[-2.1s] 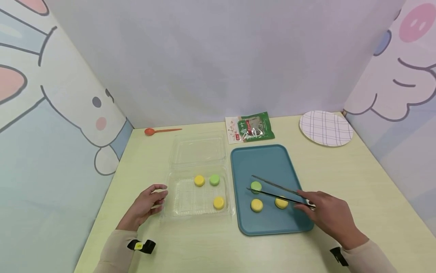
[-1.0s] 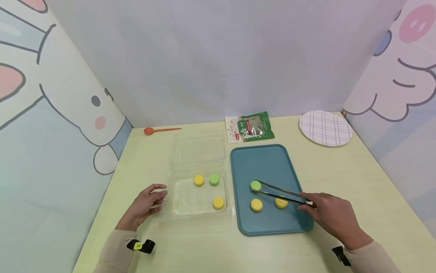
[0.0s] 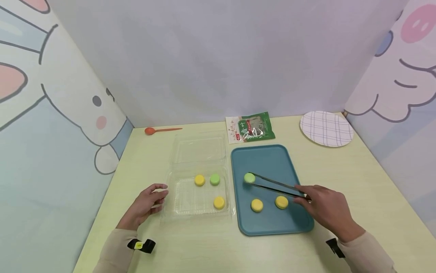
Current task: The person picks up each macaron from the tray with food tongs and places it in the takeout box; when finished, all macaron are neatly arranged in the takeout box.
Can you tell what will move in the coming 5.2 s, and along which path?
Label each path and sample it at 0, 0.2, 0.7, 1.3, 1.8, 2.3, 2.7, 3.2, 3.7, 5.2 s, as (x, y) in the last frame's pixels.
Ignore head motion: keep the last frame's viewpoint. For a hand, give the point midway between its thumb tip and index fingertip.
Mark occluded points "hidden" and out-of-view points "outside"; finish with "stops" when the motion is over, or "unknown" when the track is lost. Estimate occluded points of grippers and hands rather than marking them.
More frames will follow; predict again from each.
metal food tongs: (281, 188) (276, 184) (259, 181) (245, 182) (239, 186) (231, 196) (227, 198) (228, 195) (237, 194) (279, 195)
green macaron: (249, 178) (246, 174) (228, 173) (214, 178) (209, 186) (202, 200) (200, 204) stops
right hand: (298, 197) (294, 193) (275, 189) (257, 189) (250, 192) (239, 200) (237, 204) (237, 200) (248, 199) (295, 206)

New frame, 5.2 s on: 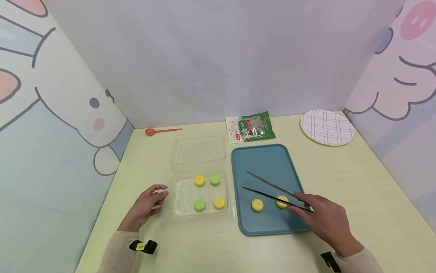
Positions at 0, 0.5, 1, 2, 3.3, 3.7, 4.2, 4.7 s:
metal food tongs: (279, 194) (289, 198) (302, 208) (311, 217) (303, 195) (290, 188) (268, 183) (253, 179)
yellow macaron: (282, 202) (282, 202) (282, 202) (282, 201) (273, 181) (261, 177) (240, 175) (227, 173)
right hand: (295, 205) (305, 212) (321, 225) (331, 235) (325, 209) (309, 200) (285, 192) (268, 187)

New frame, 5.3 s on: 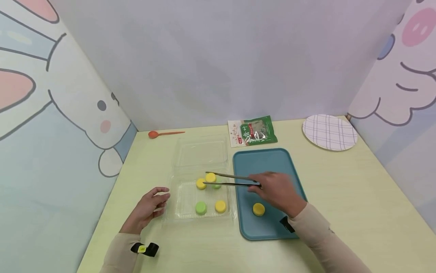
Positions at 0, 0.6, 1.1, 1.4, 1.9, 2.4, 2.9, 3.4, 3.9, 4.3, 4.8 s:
metal food tongs: (238, 180) (227, 181) (218, 180) (211, 181) (209, 182) (209, 181) (224, 181) (242, 187) (258, 189) (271, 192) (287, 197)
yellow macaron: (211, 177) (202, 179) (194, 181) (188, 183) stops
right hand: (249, 187) (237, 186) (227, 186) (219, 186) (216, 186) (218, 185) (235, 187) (255, 194) (274, 200) (288, 203) (306, 208)

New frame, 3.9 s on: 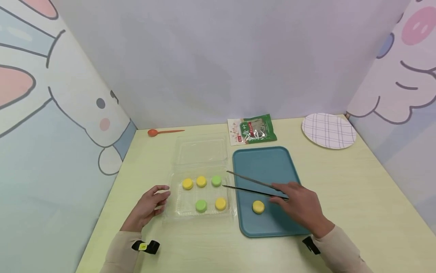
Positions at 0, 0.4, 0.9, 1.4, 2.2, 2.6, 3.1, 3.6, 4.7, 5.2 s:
metal food tongs: (258, 187) (271, 190) (287, 194) (294, 201) (292, 207) (291, 208) (291, 207) (289, 199) (253, 187) (234, 184)
yellow macaron: (258, 207) (258, 207) (258, 207) (258, 207) (258, 207) (258, 204) (259, 202) (257, 193) (223, 185) (205, 184)
right hand: (274, 197) (287, 200) (305, 206) (313, 212) (311, 219) (310, 219) (310, 217) (309, 211) (270, 192) (247, 190)

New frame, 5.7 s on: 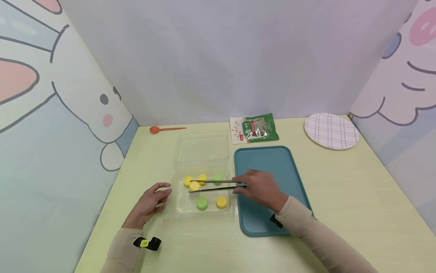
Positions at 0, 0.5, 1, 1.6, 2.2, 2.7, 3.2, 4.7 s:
metal food tongs: (223, 185) (215, 193) (212, 194) (212, 197) (225, 189) (250, 180) (269, 176) (325, 181)
yellow macaron: (195, 186) (189, 196) (188, 199) stops
right hand: (233, 190) (223, 196) (220, 199) (221, 200) (237, 194) (263, 188) (285, 187) (338, 188)

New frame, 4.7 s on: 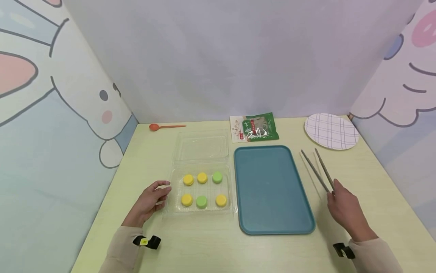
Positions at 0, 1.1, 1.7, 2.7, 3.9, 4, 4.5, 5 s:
left hand: (168, 187) (165, 187) (167, 157) (172, 145) (160, 161) (158, 161) (162, 170) (163, 175)

